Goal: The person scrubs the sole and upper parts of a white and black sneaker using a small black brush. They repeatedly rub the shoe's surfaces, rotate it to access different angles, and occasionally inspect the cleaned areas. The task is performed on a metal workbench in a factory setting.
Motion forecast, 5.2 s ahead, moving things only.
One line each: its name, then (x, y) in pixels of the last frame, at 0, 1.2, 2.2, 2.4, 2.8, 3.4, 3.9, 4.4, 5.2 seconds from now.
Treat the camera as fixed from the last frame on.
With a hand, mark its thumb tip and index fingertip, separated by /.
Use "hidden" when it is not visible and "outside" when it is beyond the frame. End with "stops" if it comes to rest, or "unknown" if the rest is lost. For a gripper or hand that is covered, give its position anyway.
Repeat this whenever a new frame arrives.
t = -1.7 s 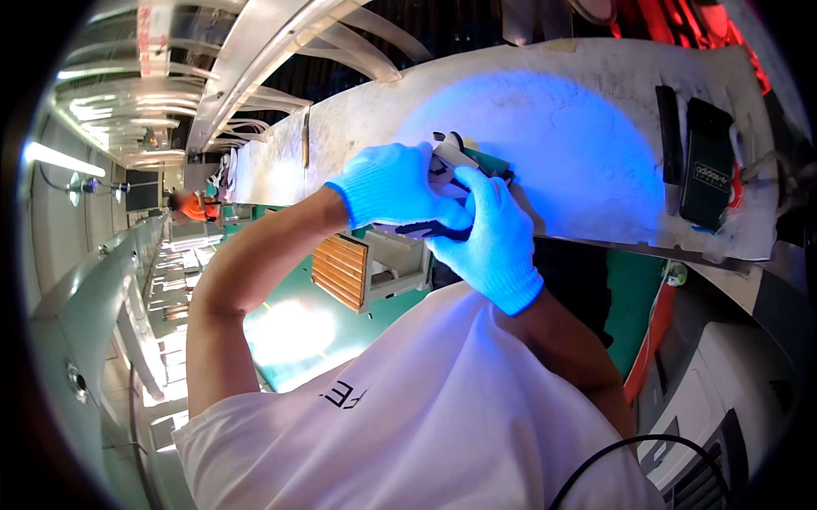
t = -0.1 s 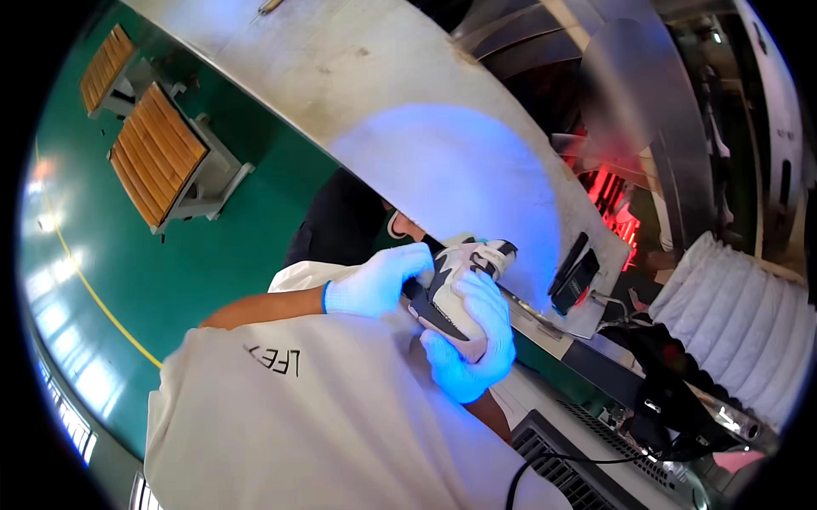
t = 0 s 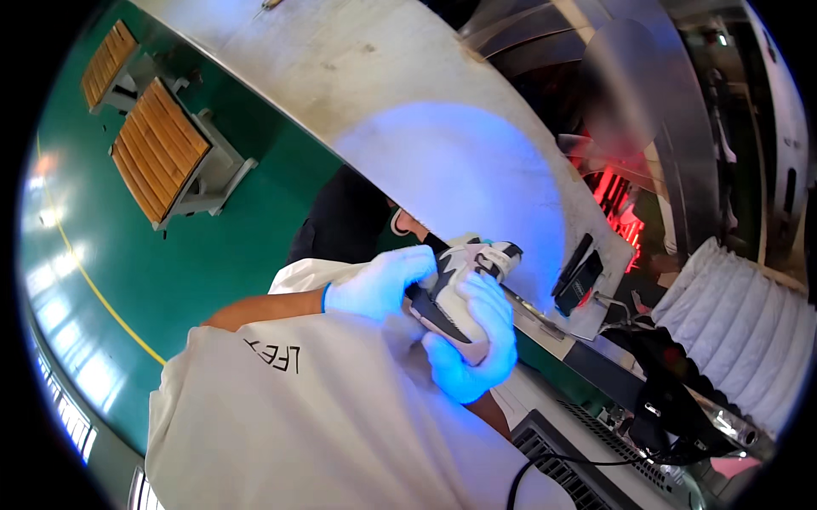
white and black sneaker with sole: (462, 293) (487, 288) (499, 295) (501, 288) (493, 275) (484, 298) (489, 271) (501, 258) (483, 214)
left hand: (435, 325)/(423, 292) (497, 370)/(494, 366) (485, 372)/(503, 355) (485, 371)/(503, 347) (471, 367)/(498, 338) (472, 345)/(487, 293) (482, 330)/(484, 320) (510, 320)/(523, 308) (489, 296)/(505, 275)
right hand: (428, 336)/(481, 299) (465, 381)/(489, 348) (504, 382)/(504, 338) (501, 379)/(507, 334) (472, 376)/(500, 325) (458, 362)/(511, 300) (462, 363)/(511, 318) (486, 359)/(536, 317) (474, 294)/(497, 271)

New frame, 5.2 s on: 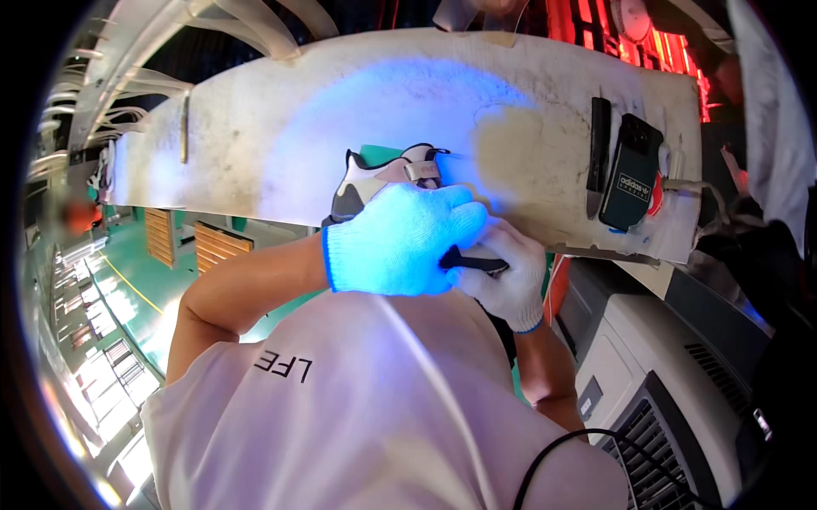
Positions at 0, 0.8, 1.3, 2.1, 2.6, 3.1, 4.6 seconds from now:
white and black sneaker with sole: (389, 185) (414, 201) (414, 198) (421, 200) (402, 181) (458, 214) (417, 289)
left hand: (458, 271)/(462, 237) (403, 250)/(391, 221) (406, 243)/(402, 224) (426, 246)/(435, 197) (352, 190)/(358, 132) (415, 275)/(427, 171) (425, 332)/(414, 259)
right hand: (446, 273)/(463, 233) (440, 257)/(457, 192) (427, 259)/(446, 194) (430, 207)/(439, 173) (467, 129)/(465, 132) (522, 184)/(495, 104) (408, 337)/(420, 307)

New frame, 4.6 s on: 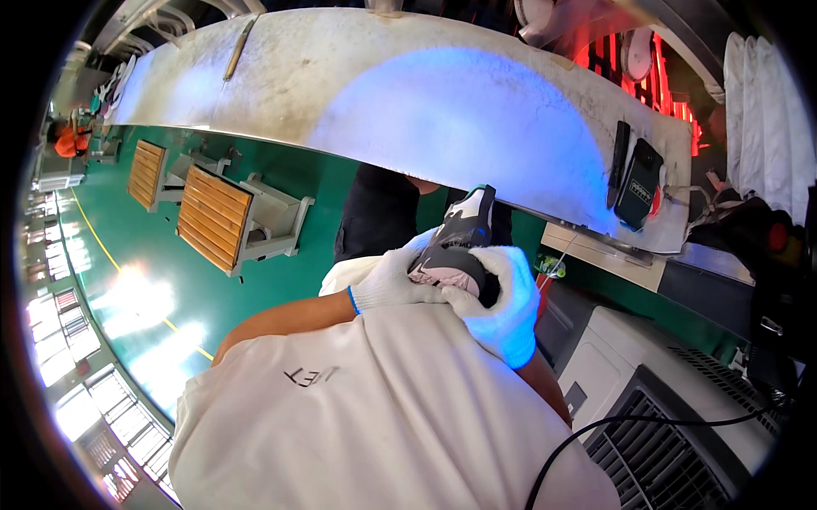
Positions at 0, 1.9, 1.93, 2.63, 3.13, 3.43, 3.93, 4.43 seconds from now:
white and black sneaker with sole: (456, 249) (457, 240) (459, 240) (507, 217) (483, 234) (477, 236) (416, 196) (410, 174)
black-handled scraping tool: (619, 159) (619, 159) (619, 159) (619, 159) (619, 159) (619, 159) (617, 142) (614, 126)
left hand: (447, 299)/(444, 229) (450, 285)/(463, 194) (450, 284)/(467, 188) (487, 268)/(527, 181) (481, 295)/(480, 244) (482, 303)/(477, 246) (414, 250)/(371, 143) (389, 242)/(372, 126)
right hand: (447, 291)/(473, 253) (454, 288)/(506, 224) (455, 286)/(512, 218) (474, 290)/(543, 195) (457, 307)/(494, 213) (459, 315)/(491, 224) (581, 133)/(619, 121) (572, 132)/(607, 114)

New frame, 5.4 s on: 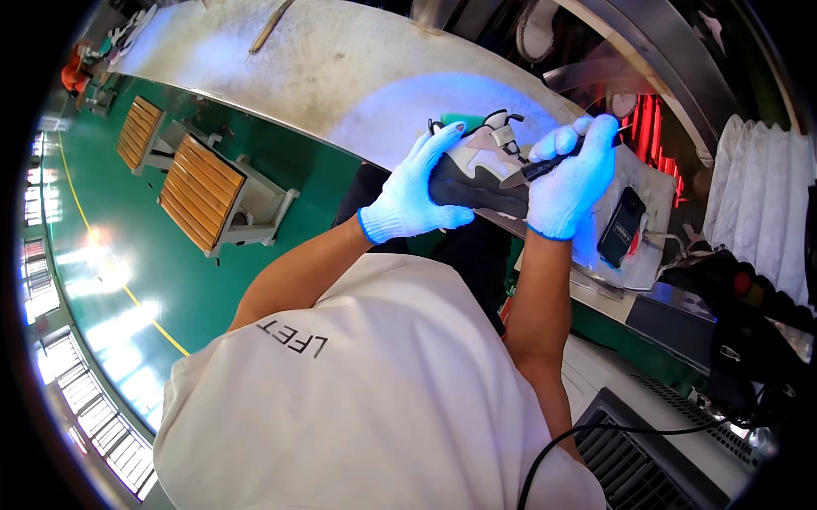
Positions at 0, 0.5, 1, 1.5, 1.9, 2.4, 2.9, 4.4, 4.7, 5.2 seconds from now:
white and black sneaker with sole: (483, 168) (479, 166) (476, 163) (468, 171) (488, 170) (484, 167) (498, 169) stops
black-handled scraping tool: (555, 159) (522, 160) (516, 171) (497, 129) (551, 170) (543, 147) (557, 177) (561, 164) (590, 174) (563, 179)
left hand: (466, 216)/(460, 126) (473, 215)/(464, 132) (476, 218)/(465, 135) (477, 218)/(468, 138) (477, 214)/(464, 135) (476, 205)/(461, 120) (485, 199)/(477, 125) (471, 209)/(520, 113) (480, 209)/(531, 125) (487, 211)/(533, 136)
right hand: (593, 117)/(577, 131) (586, 132)/(532, 137) (568, 124)/(540, 140) (515, 79)/(504, 113) (615, 132)/(570, 142) (566, 102)/(540, 125) (618, 134)/(588, 151) (530, 146)/(528, 145) (625, 144)/(596, 144) (616, 164)/(597, 164)

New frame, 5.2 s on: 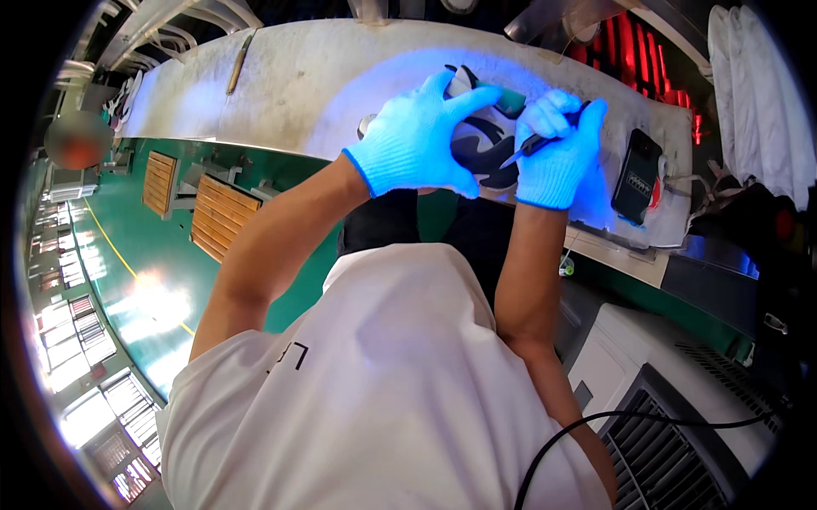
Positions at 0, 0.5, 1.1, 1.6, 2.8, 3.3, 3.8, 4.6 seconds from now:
white and black sneaker with sole: (470, 138) (468, 137) (464, 139) (460, 155) (460, 155) (459, 160) (470, 121) (475, 105)
black-handled scraping tool: (546, 134) (545, 131) (577, 155) (547, 151) (566, 136) (566, 136) (566, 136) (519, 168)
left hand: (467, 186)/(496, 95) (467, 185)/(489, 95) (459, 190)/(484, 101) (455, 201)/(482, 124) (455, 206)/(489, 137) (454, 208)/(484, 135) (471, 167)/(472, 68) (446, 140)/(454, 72)
right hand: (607, 102)/(578, 107) (598, 91)/(571, 103) (606, 110)/(586, 126) (544, 119)/(538, 132) (489, 211)/(510, 140) (502, 209)/(492, 167) (503, 140)/(524, 114) (503, 164)/(514, 159)

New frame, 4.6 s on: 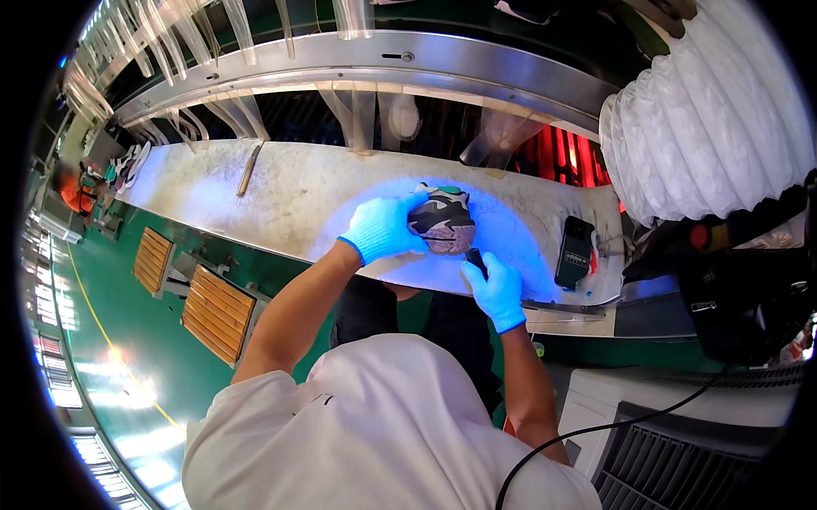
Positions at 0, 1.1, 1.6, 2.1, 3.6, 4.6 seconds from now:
white and black sneaker with sole: (440, 219) outside outside hidden hidden hidden
black-handled scraping tool: (477, 265) (502, 238) (496, 239) (503, 240) (508, 243) (528, 241)
white sneaker upper on green last: (402, 117) (402, 117) (402, 117) hidden (420, 225) (408, 245)
black and pink shoe sole: (526, 10) (526, 10) (526, 10) (526, 10) (526, 10) outside
left hand: (420, 249)/(424, 195) outside outside (411, 164)/(405, 125) (376, 236)/(413, 241) (497, 13)/(502, 1)
right hand: (465, 264)/(474, 259) (490, 238)/(515, 220) (491, 242)/(509, 224) (496, 243)/(512, 229) (493, 239)/(513, 224) (465, 248)/(475, 237)

